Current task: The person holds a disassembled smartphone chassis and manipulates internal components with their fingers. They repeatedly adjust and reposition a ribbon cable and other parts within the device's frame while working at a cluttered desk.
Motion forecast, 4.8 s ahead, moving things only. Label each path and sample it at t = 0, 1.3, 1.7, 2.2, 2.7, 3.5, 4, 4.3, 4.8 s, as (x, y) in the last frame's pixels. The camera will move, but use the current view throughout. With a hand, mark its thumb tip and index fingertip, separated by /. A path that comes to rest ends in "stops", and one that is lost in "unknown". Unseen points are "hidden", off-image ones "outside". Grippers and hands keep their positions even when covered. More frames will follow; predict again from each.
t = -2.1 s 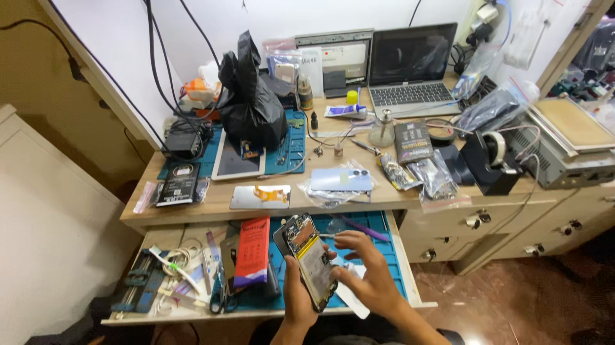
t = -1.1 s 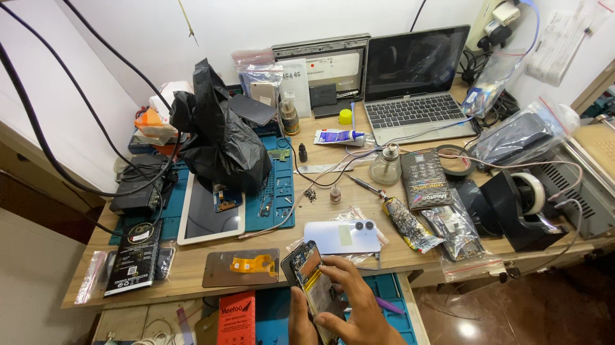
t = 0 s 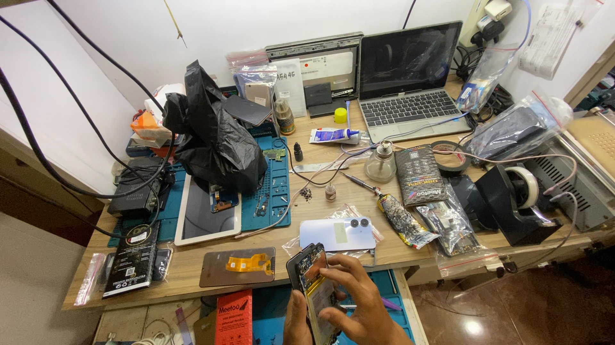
left hand: (295, 287)/(313, 280) (293, 270)/(335, 279) (295, 271)/(336, 280) stops
right hand: (322, 308)/(321, 271) (326, 274)/(320, 253) (324, 274)/(325, 260) (326, 275)/(325, 264) (327, 277)/(328, 266) (331, 275)/(323, 262) (324, 276)/(321, 262) stops

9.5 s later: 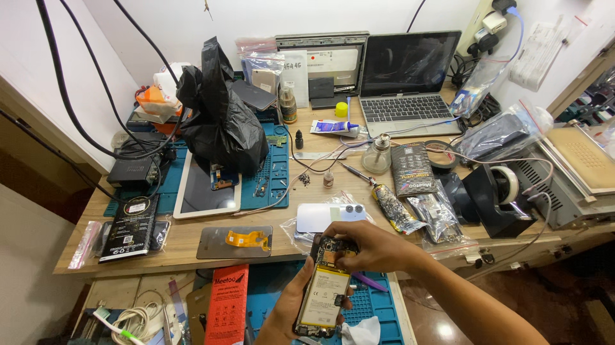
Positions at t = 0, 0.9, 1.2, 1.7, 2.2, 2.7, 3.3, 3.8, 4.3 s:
disassembled smartphone chassis: (325, 286) (306, 273) (290, 260) (276, 255) (281, 254) (280, 254) (272, 254) (277, 256) (301, 263)
left hand: (308, 259)/(345, 271) (277, 254)/(321, 248) (257, 247)/(298, 234) (238, 252)/(272, 225) (283, 251)/(273, 226) (291, 254)/(273, 230) (288, 253)/(261, 232) (295, 259)/(271, 233) (315, 267)/(306, 243)
right hand: (335, 261)/(325, 248) (339, 258)/(335, 246) (335, 268)/(329, 262) (321, 276)/(316, 268) (322, 275)/(318, 264) (327, 276)/(322, 265) (321, 279)/(314, 269) (324, 276)/(320, 271) (339, 261)/(336, 255)

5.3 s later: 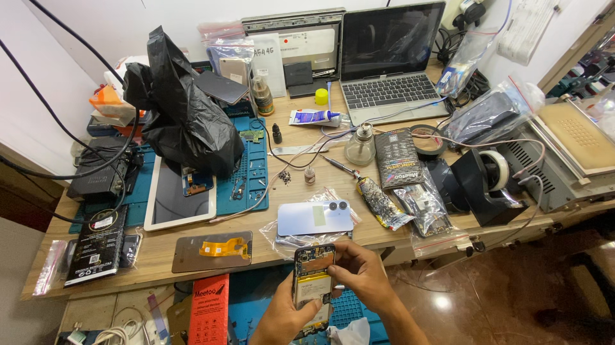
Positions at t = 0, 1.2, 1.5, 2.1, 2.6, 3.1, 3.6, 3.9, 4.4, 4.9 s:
right hand: (327, 269)/(323, 252) (331, 269)/(325, 241) (330, 271)/(324, 240) (334, 268)/(332, 231) (329, 275)/(326, 245) (330, 271)/(328, 249) (327, 270)/(326, 250) (327, 270)/(327, 254) (328, 272)/(328, 260) (327, 273)/(328, 259)

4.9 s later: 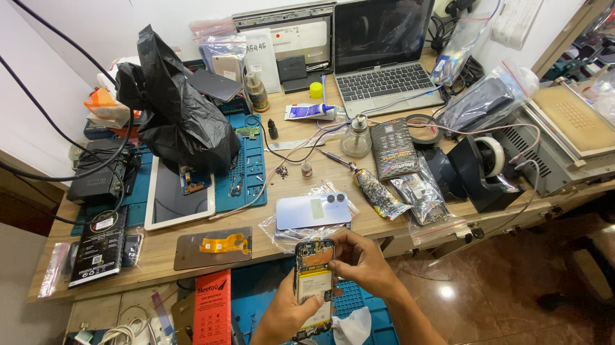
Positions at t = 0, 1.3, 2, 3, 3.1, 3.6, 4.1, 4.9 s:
disassembled smartphone chassis: (314, 287) (311, 288) (315, 288) (319, 273) stops
left hand: (327, 295)/(322, 265) (322, 292)/(320, 267) (318, 275)/(324, 267) (294, 261)/(337, 262) (294, 260)/(340, 264) (294, 261)/(332, 260) (295, 262)/(331, 260) (299, 262)/(334, 261)
right hand: (326, 264)/(326, 251) (334, 255)/(324, 230) (325, 252)/(321, 237) (324, 237)/(320, 227) (324, 237)/(321, 228) (331, 249)/(322, 226) (334, 252)/(320, 224) (336, 253)/(327, 233)

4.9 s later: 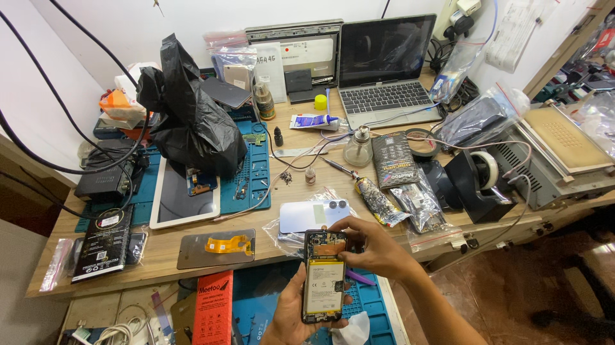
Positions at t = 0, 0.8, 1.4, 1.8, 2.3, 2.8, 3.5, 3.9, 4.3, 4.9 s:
right hand: (339, 255)/(330, 235) (342, 255)/(329, 236) (341, 253)/(328, 236) (340, 251)/(321, 230) (331, 256)/(330, 250) (333, 258)/(334, 255) (335, 258)/(343, 252) (335, 256)/(346, 253) stops

